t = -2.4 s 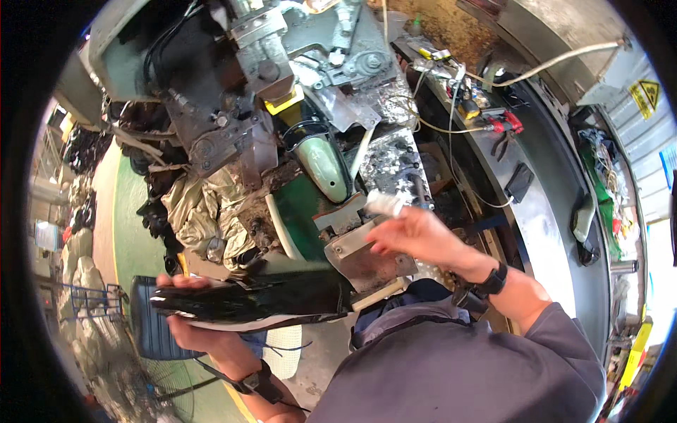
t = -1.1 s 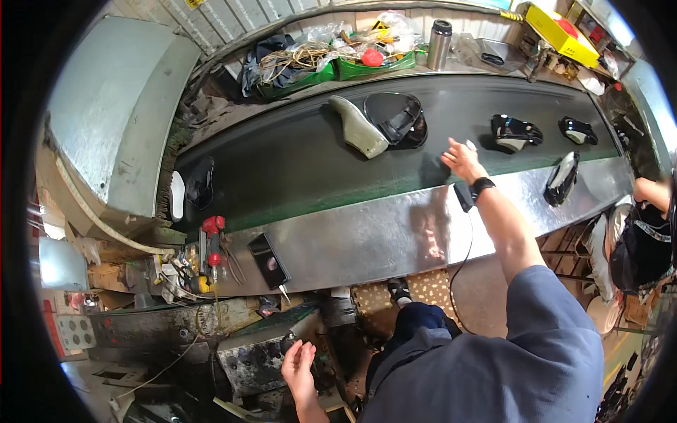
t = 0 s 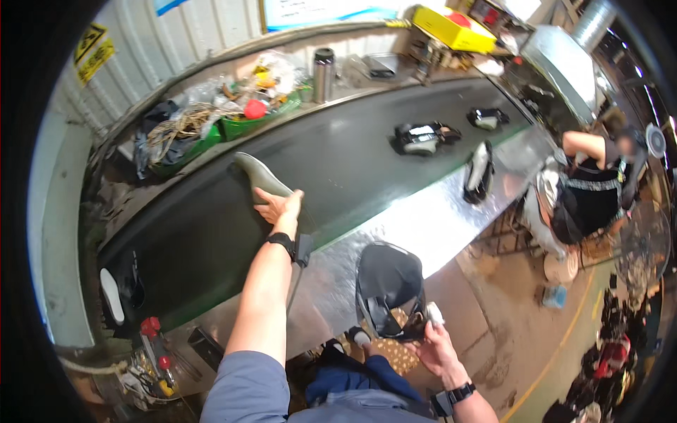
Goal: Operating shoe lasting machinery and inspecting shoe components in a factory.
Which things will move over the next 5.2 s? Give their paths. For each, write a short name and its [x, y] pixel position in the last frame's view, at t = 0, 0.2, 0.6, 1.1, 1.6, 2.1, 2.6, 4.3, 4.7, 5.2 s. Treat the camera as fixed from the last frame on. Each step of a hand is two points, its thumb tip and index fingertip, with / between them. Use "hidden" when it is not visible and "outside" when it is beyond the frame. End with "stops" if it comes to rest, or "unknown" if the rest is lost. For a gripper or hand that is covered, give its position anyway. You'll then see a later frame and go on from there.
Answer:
black leather shoe upper: [390, 291] [383, 286] [367, 256] [352, 262] [326, 309] [322, 329] [327, 330] [323, 314] [282, 380] outside
green shoe last with white insole: [264, 178] [264, 182] [306, 290] [358, 331] [358, 331] [358, 331] [358, 331] [349, 333] [332, 394] outside
left hand: [300, 191]/[255, 188] [270, 212]/[249, 195] [322, 337]/[335, 327] [313, 306]/[324, 300] [328, 358]/[314, 326] [323, 383]/[300, 347] [326, 383]/[302, 342] [289, 282]/[281, 289] [229, 365]/[224, 371] unknown
right hand: [429, 323]/[420, 314] [440, 313]/[426, 306] [422, 284]/[411, 283] [437, 275]/[427, 281] [426, 293]/[420, 319] [431, 314]/[394, 306] [437, 317]/[399, 309] [364, 354]/[361, 318] [289, 369]/[283, 347] outside

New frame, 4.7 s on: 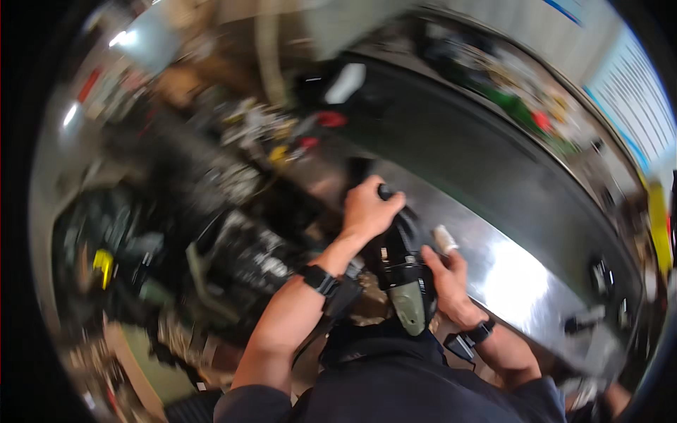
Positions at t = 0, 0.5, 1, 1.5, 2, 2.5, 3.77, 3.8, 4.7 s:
black shoe on green last: [146, 286] [127, 289] hidden hidden hidden hidden hidden hidden [195, 369]
black leather shoe upper: [396, 249] [188, 314] [147, 317] [145, 291] [147, 286] stops
green shoe last with white insole: [406, 296] [243, 338] [185, 336] [173, 311] [174, 309] [177, 311] [169, 311] stops
left hand: [402, 195]/[383, 193] [158, 276]/[130, 293] [198, 335]/[184, 322] [154, 309]/[160, 299] [160, 303]/[163, 293] [170, 301]/[172, 291] [234, 354]/[248, 343] [233, 356]/[246, 344] [218, 370]/[205, 360]
right hand: [426, 248]/[431, 236] [223, 287]/[225, 279] [168, 295]/[175, 291] [172, 275]/[175, 267] [175, 272]/[176, 267] [171, 271]/[171, 266] [208, 249]/[217, 255] [207, 251]/[216, 256] [190, 292]/[193, 279]

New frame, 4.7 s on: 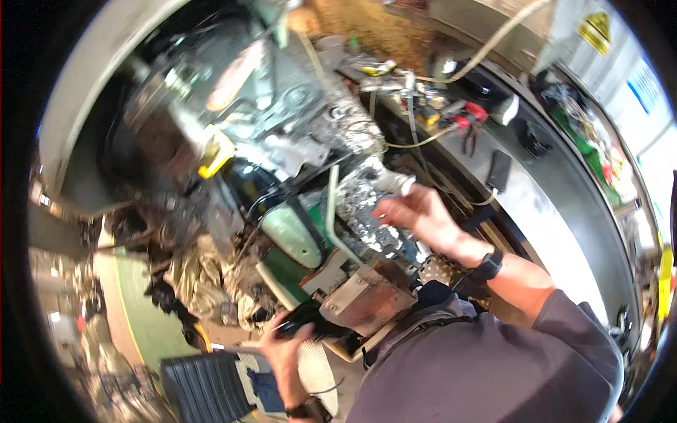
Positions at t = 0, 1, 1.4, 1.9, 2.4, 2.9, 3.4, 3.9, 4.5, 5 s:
black shoe on green last: [305, 321] [591, 236] [635, 279] stops
black leather shoe upper: [532, 137] [532, 137] [532, 137] [532, 137] [552, 208] [559, 257] [571, 256] [577, 265] [537, 240] [533, 250]
green shoe last with white insole: [506, 109] [506, 109] [506, 109] [506, 109] [506, 109] [508, 128] [562, 188] [559, 237] [542, 258] [539, 267]
left hand: [307, 328]/[288, 312] [473, 230]/[470, 213] [482, 225]/[479, 212] [535, 184]/[534, 179] [568, 197]/[568, 197] [506, 143]/[499, 120] [549, 195]/[562, 196] [567, 244]/[562, 245] [553, 209]/[546, 209] [550, 232]/[544, 216]
right hand: [386, 205]/[378, 193] [570, 264]/[581, 252] [578, 242]/[577, 240] [533, 276]/[540, 257] [567, 265]/[554, 269] [568, 278]/[560, 275] [579, 287]/[572, 274] [590, 292]/[582, 284] [539, 261]/[563, 257] [529, 281]/[553, 264]

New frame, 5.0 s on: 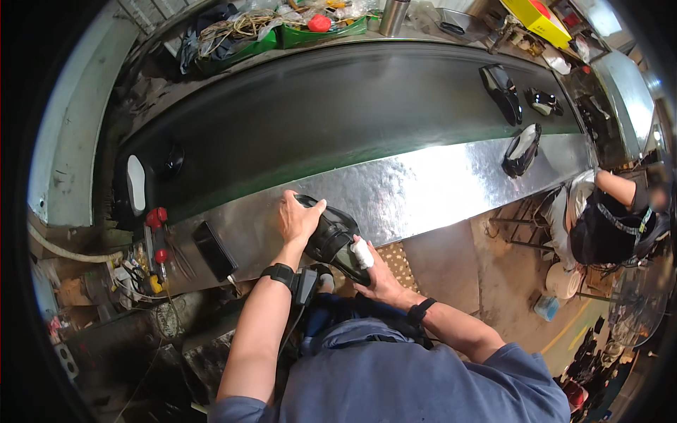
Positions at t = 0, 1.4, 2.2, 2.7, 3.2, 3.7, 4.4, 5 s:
black leather shoe upper: [330, 233] outside outside outside outside outside stops
green shoe last with white insole: [349, 259] outside outside outside outside outside stops
left hand: [319, 202]/[296, 194] outside outside outside outside outside [288, 413]/[287, 417] outside
right hand: [355, 284]/[355, 243] outside/[214, 422] outside outside outside outside [196, 411]/[201, 407] outside

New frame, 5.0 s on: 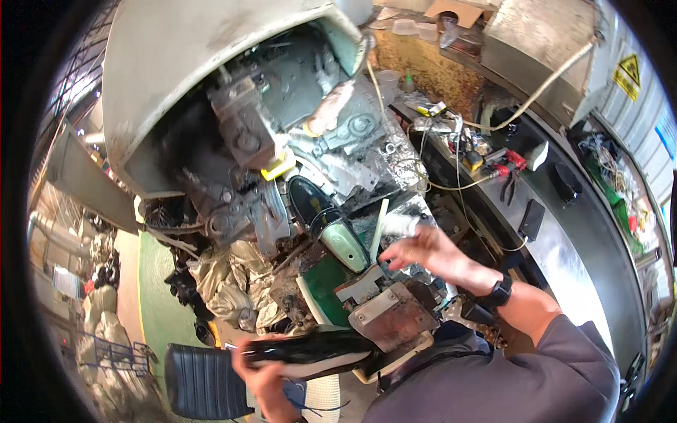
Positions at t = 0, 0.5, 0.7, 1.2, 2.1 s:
black leather shoe upper: [309, 352] [475, 332] [544, 292] [626, 330] [646, 324]
green shoe last with white insole: [323, 349] [478, 309] [550, 285] [625, 331] [642, 324]
left hand: [280, 364]/[244, 332] [296, 311]/[287, 258] [437, 248]/[424, 224] [517, 275]/[510, 255] [571, 215]/[573, 206]
right hand: [398, 250]/[389, 234] [473, 299]/[432, 310] [531, 295]/[510, 291] [623, 335]/[617, 332] [571, 328]/[573, 323]

